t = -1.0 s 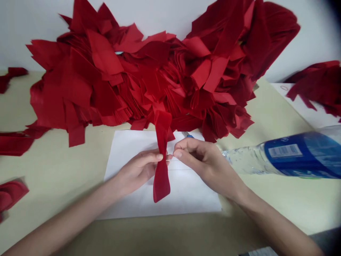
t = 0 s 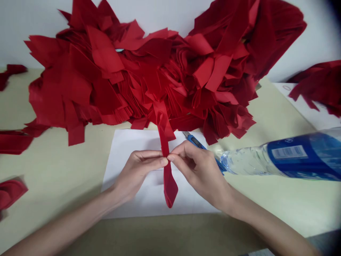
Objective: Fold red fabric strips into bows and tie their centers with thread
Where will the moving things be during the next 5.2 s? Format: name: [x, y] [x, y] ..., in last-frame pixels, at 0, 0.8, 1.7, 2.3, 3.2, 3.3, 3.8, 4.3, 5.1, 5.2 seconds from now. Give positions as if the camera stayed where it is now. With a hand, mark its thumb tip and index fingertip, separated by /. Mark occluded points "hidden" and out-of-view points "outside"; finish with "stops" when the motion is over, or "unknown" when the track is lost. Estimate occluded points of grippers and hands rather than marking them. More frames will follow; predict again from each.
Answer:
red fabric bow: [167, 159] [167, 159] [167, 158] [166, 159] [165, 164] [165, 165] [177, 228] [168, 172] [167, 172] [167, 167]
thin red thread: [167, 158] [168, 159] [168, 158] [167, 159] [172, 160] [172, 161] [171, 166] [169, 171] [172, 174] [172, 174]
left hand: [170, 160]/[171, 162] [170, 160]/[167, 162] [170, 159]/[169, 159] [171, 166]/[168, 157] [167, 159]/[169, 163] [166, 161]/[168, 167] [176, 227]/[181, 221] [168, 174]/[161, 177] [167, 169]/[170, 170] [169, 167]/[168, 169]
right hand: [170, 155]/[173, 160] [175, 158]/[170, 160] [171, 154]/[173, 161] [171, 156]/[174, 161] [173, 154]/[174, 164] [175, 154]/[176, 164] [169, 201]/[172, 205] [189, 182]/[179, 187] [168, 175]/[167, 184] [176, 175]/[176, 184]

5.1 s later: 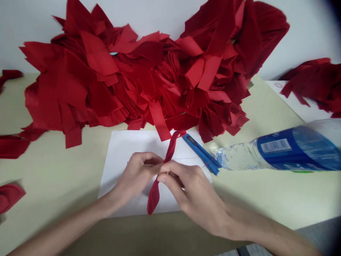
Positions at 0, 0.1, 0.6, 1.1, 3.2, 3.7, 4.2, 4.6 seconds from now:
red fabric bow: [163, 169] [162, 165] [157, 159] [159, 161] [162, 169] [161, 163] [160, 161] [167, 198]
thin red thread: [167, 171] [167, 171] [169, 170] [173, 158] [167, 174] [183, 153] [167, 170] [173, 179]
left hand: [163, 167]/[166, 168] [165, 165]/[164, 167] [160, 155]/[160, 160] [160, 159]/[160, 163] [164, 170]/[157, 174] [162, 161]/[164, 168] [159, 160]/[160, 167] [167, 196]/[163, 198]
right hand: [164, 172]/[163, 181] [171, 171]/[172, 181] [177, 175]/[182, 186] [185, 155]/[177, 151] [178, 179]/[183, 194] [178, 176]/[179, 189] [175, 174]/[177, 188] [175, 167]/[176, 176]

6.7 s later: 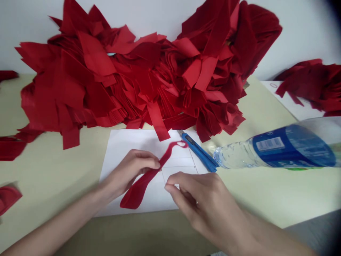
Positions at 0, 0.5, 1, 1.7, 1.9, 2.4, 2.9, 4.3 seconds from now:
red fabric bow: [159, 166] [166, 218] [157, 172] [163, 178] [158, 177] [161, 175] [159, 160] [169, 169]
thin red thread: [164, 178] [171, 193] [169, 174] [167, 184] [169, 175] [167, 168] [166, 161] [170, 168]
left hand: [160, 166]/[158, 169] [167, 220]/[167, 217] [156, 175]/[158, 176] [163, 181]/[164, 186] [161, 176]/[162, 177] [158, 176]/[159, 183] [162, 161]/[159, 164] [169, 169]/[167, 171]
right hand: [173, 184]/[175, 194] [171, 177]/[173, 180] [177, 172]/[179, 179] [175, 187]/[180, 201] [178, 178]/[180, 187] [177, 186]/[170, 189] [176, 162]/[172, 168] [171, 167]/[172, 170]

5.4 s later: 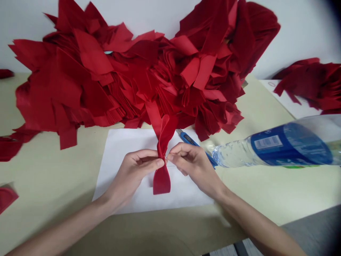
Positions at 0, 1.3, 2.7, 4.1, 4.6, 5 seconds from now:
left hand: [165, 160]/[167, 158] [166, 161]/[167, 157] [167, 165]/[172, 161] [162, 156]/[167, 157] [163, 157]/[164, 151] [166, 165]/[162, 161]
right hand: [169, 154]/[171, 161] [164, 157]/[167, 166] [165, 158]/[166, 165] [164, 159]/[165, 164] [164, 159]/[166, 165] [163, 159]/[163, 166]

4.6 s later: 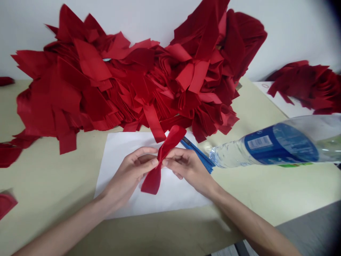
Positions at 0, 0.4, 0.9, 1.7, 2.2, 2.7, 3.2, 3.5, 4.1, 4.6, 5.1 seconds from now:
left hand: [160, 159]/[161, 153] [163, 166]/[160, 163] [160, 160]/[163, 158] [162, 164]/[168, 167] [160, 159]/[162, 172] [161, 159]/[166, 162] [162, 162]/[167, 160] [162, 164]/[162, 161] [160, 167]/[160, 165] [155, 173]/[167, 174] [154, 167]/[156, 163]
right hand: [162, 161]/[164, 166] [161, 161]/[161, 168] [163, 161]/[164, 168] [167, 162]/[167, 168] [162, 166]/[162, 172] [164, 164]/[164, 171] [164, 162]/[166, 169] [165, 162]/[162, 159] [163, 165]/[163, 170] [165, 166]/[161, 164] [163, 169]/[161, 164]

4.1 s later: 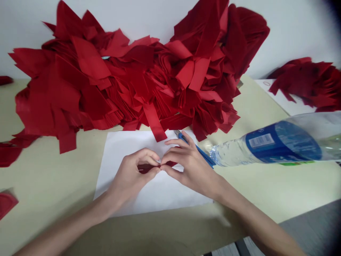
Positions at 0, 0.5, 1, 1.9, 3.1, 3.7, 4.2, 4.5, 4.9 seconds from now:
red fabric bow: [160, 166] [162, 166] [159, 165] [152, 163] [159, 166] stops
thin red thread: [160, 166] [160, 165] [159, 165] [152, 163] [159, 166] stops
left hand: [160, 166]/[160, 164] [155, 172]/[167, 173] [154, 166]/[156, 162] [126, 165]/[130, 158] [119, 164]/[119, 158] [157, 193]/[152, 171] [157, 193]/[154, 170] [156, 192]/[154, 171] [105, 138]/[110, 138]
right hand: [163, 164]/[163, 168] [165, 165]/[161, 163] [164, 168]/[161, 163] [174, 155]/[172, 150] [188, 156]/[187, 151] [202, 154]/[193, 150] [197, 162]/[189, 158] [174, 168]/[163, 163] [213, 139]/[204, 131]

